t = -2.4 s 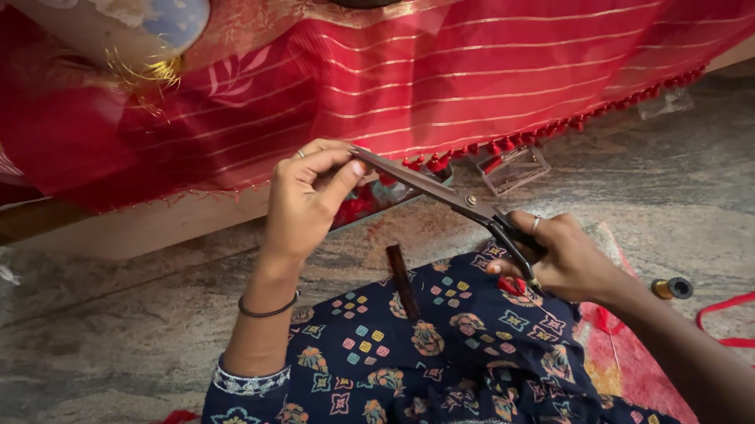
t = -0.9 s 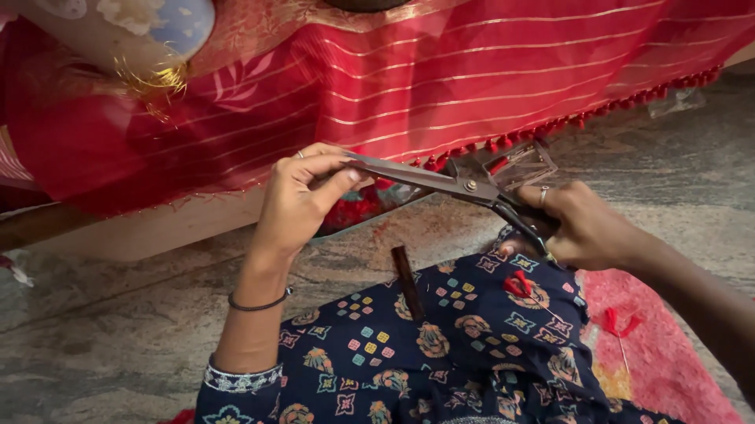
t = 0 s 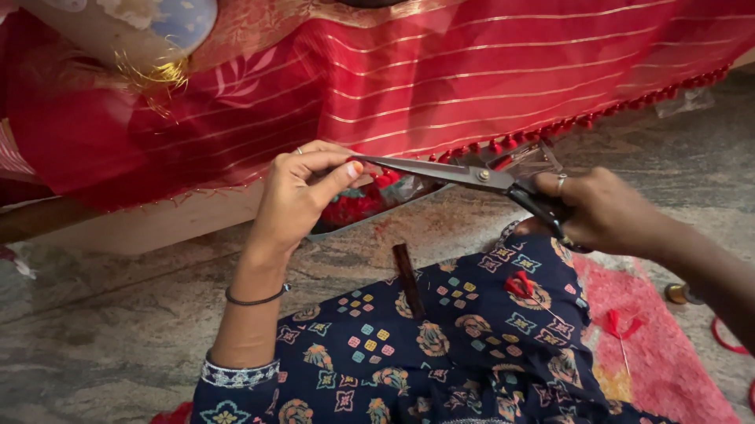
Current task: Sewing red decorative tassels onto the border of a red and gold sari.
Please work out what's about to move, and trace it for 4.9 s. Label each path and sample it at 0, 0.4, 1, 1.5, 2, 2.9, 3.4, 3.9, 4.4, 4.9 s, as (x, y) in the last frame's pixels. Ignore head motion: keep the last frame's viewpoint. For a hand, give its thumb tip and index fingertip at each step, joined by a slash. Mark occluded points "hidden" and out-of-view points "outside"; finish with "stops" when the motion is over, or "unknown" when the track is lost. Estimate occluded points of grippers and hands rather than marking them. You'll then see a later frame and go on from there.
large black-handled scissors: (481, 178) (477, 179) (483, 174) (474, 170) (513, 309) (528, 283) (541, 221) (542, 188) (534, 176) (539, 180)
red and gold tasseled sari: (372, 90) (371, 90) (366, 87) (368, 91) (369, 76) (351, 111) stops
left hand: (355, 167)/(366, 162) (353, 168)/(363, 162) (349, 165)/(359, 160) (352, 168)/(360, 164) (374, 181)/(371, 167) (390, 162)/(391, 149) (393, 168)/(397, 161) stops
right hand: (518, 236)/(536, 210) (516, 247)/(528, 208) (525, 235)/(538, 199) (517, 227)/(540, 195) (521, 346)/(524, 329) (556, 328)/(571, 310) (574, 267)/(597, 248) (596, 233)/(611, 207) (583, 217)/(602, 193) (586, 224)/(601, 196)

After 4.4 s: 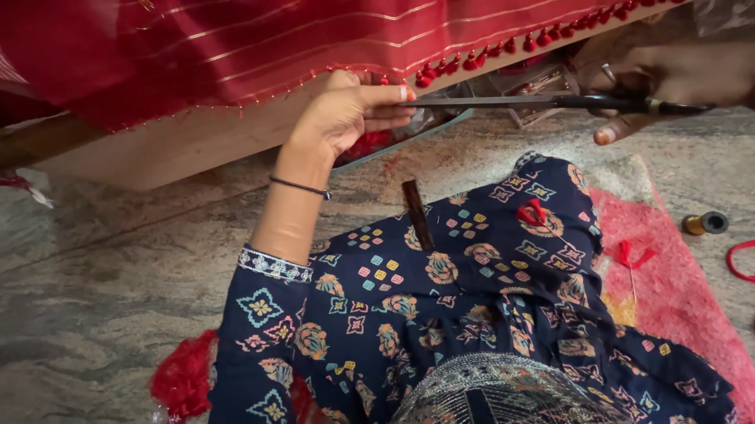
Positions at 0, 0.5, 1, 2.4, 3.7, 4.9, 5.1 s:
large black-handled scissors: (549, 102) (554, 106) (547, 106) (541, 113) (538, 115) (548, 120) (540, 112)
red and gold tasseled sari: (360, 29) (361, 27) (359, 25) (360, 13) (365, 18) stops
right hand: (598, 143)/(620, 118) (600, 149)/(619, 120) (588, 150)/(603, 125) (585, 156)/(581, 124) (581, 158)/(598, 138) (612, 153)/(607, 125) (579, 157)/(588, 129)

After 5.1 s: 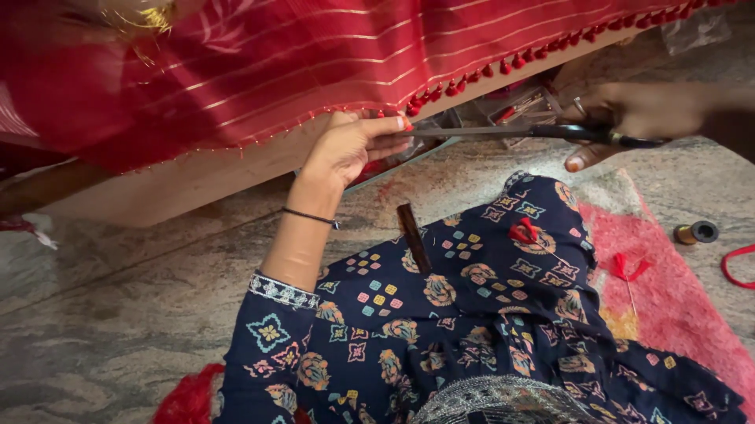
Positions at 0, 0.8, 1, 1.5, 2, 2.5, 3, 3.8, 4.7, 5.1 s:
large black-handled scissors: (531, 131) (529, 132) (536, 140) (519, 257) (504, 340) (492, 337) (502, 330) stops
red and gold tasseled sari: (360, 49) (360, 51) (361, 53) (359, 50) (384, 41) (378, 46) (379, 43) (386, 49) (412, 42) (412, 45)
left hand: (400, 121)/(401, 116) (403, 123)/(402, 118) (401, 123)/(402, 118) (391, 117)/(389, 119) (386, 108)/(388, 99) (367, 114)/(387, 108) (382, 122)/(388, 118) (412, 129)/(409, 122) (379, 124)/(441, 85) (365, 108)/(396, 124)
right hand: (573, 171)/(579, 143) (576, 169)/(581, 135) (579, 178)/(579, 152) (534, 293)/(545, 281) (544, 381)/(551, 355) (542, 369)/(541, 351) (452, 179)/(446, 167) (482, 89)/(483, 98) unknown

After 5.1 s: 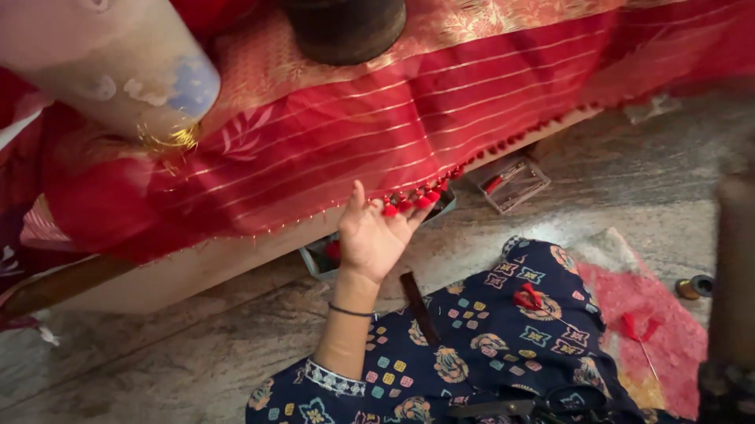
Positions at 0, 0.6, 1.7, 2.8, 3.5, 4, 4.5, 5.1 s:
large black-handled scissors: (513, 408) (513, 408) (513, 408) (513, 408) (513, 408) (513, 408) (513, 408) (532, 382)
red and gold tasseled sari: (389, 127) (380, 120) (378, 125) (374, 127) (375, 111) (378, 110) (383, 113) (377, 108)
left hand: (350, 185)/(380, 197) (368, 187)/(388, 181) (384, 195)/(391, 192) (368, 208)/(369, 199) (389, 197)/(388, 195) (389, 194)/(379, 201) (398, 195)/(406, 196) (394, 172)/(406, 175)
right hand: (714, 154)/(714, 150) (464, 162)/(453, 157) (417, 211)/(414, 204) (393, 211)/(385, 216) (416, 201)/(412, 192) (421, 203)/(412, 189) (517, 352)/(510, 340) (578, 403)/(571, 382)

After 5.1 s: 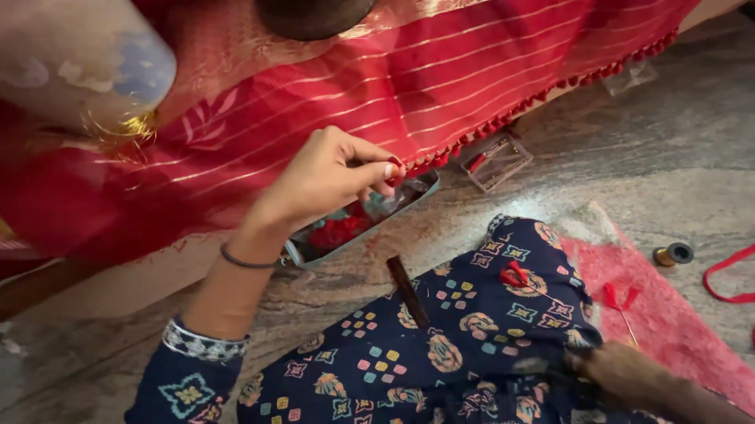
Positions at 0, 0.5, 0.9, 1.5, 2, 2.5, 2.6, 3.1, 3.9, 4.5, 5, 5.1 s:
large black-handled scissors: (537, 366) (497, 233) (438, 227) (441, 217) (451, 218) (436, 230) (434, 231) (429, 232) (443, 232) (449, 240) (452, 242) (455, 244)
left hand: (387, 165)/(399, 167) (379, 164)/(390, 167) (371, 164)/(389, 161) (366, 169)/(380, 167) (357, 162)/(370, 161) (357, 165)/(372, 163) (357, 164)/(373, 162) (359, 164)/(373, 161) (358, 165)/(371, 164) (359, 172)/(374, 168) (358, 172)/(369, 172) (359, 172)/(370, 173)
right hand: (581, 386)/(573, 365) (512, 283)/(549, 264) (486, 269)/(519, 244) (488, 257)/(511, 243) (495, 255)/(519, 246) (497, 260)/(532, 241) (493, 265)/(531, 244) (484, 270)/(505, 254) (490, 271)/(513, 257) (488, 283)/(512, 268) (480, 281)/(502, 271) (484, 282)/(505, 269)

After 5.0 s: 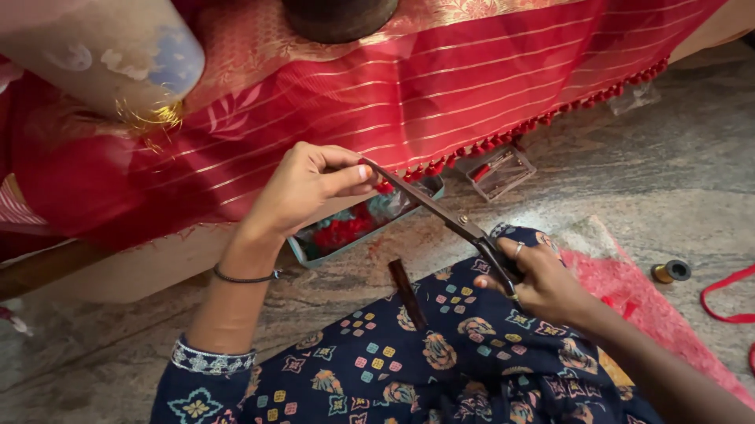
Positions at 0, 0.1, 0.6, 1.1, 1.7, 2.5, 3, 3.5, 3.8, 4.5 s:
large black-handled scissors: (461, 227) (468, 228) (458, 223) (465, 222) (452, 214) (459, 217) (447, 206) (463, 203) stops
left hand: (366, 170)/(377, 171) (367, 171)/(377, 172) (362, 181)/(375, 177) (359, 177)/(372, 178) (354, 181)/(367, 178) (350, 182)/(364, 178) (349, 187)/(365, 180) (346, 182)/(360, 180) (348, 183)/(362, 178) (350, 197)/(362, 193)
right hand: (478, 286)/(499, 278) (481, 288)/(503, 276) (478, 286)/(503, 270) (487, 279)/(502, 273) (478, 275)/(498, 263) (484, 279)/(506, 262) (481, 266)/(504, 251) (495, 254)/(506, 234) (495, 267)/(519, 246) (501, 258)/(511, 241)

